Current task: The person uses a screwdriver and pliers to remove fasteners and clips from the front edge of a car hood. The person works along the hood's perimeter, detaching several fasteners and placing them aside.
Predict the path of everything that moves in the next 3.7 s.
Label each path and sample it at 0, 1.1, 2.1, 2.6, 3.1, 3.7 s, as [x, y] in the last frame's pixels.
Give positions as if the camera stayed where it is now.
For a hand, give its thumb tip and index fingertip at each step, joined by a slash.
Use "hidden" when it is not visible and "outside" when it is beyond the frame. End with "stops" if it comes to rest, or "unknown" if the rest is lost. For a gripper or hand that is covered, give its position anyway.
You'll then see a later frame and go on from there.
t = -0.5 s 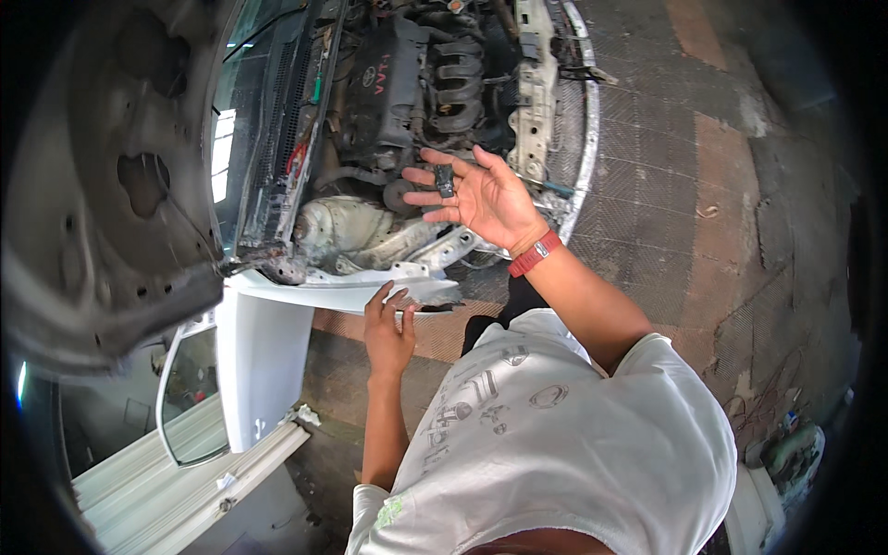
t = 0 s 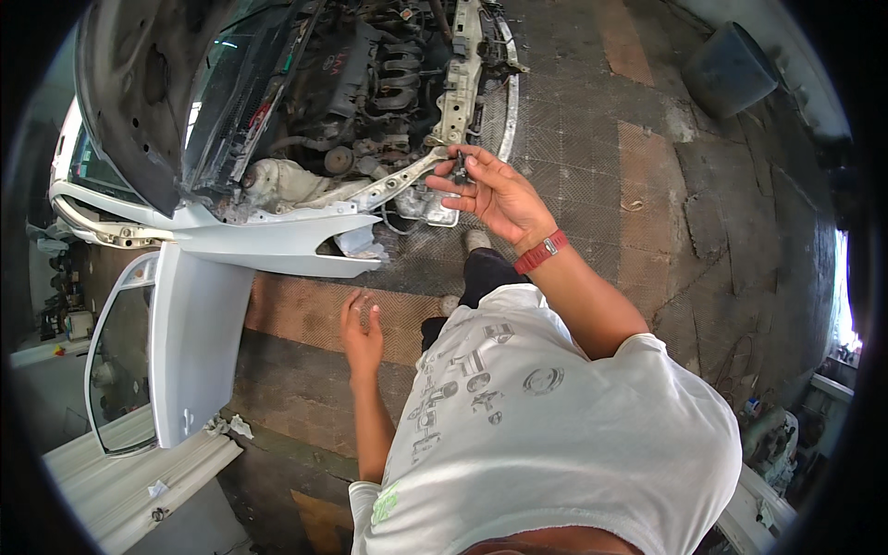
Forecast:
small black plastic clip: [459, 165] [706, 134] [671, 93] [661, 82] [685, 137] [672, 107]
green-handled screwdriver: [290, 53] [290, 53] [290, 53] [290, 53] [291, 59] [268, 84]
left hand: [375, 306]/[370, 296] [618, 165]/[616, 155] [472, 93]/[466, 95] [357, 62]/[343, 70] [295, 65]/[281, 71] [270, 98]/[256, 98]
right hand: [471, 155]/[452, 150] [701, 140]/[701, 126] [682, 207]/[682, 207] [658, 88]/[657, 85] [682, 146]/[681, 138] [669, 116]/[668, 109]

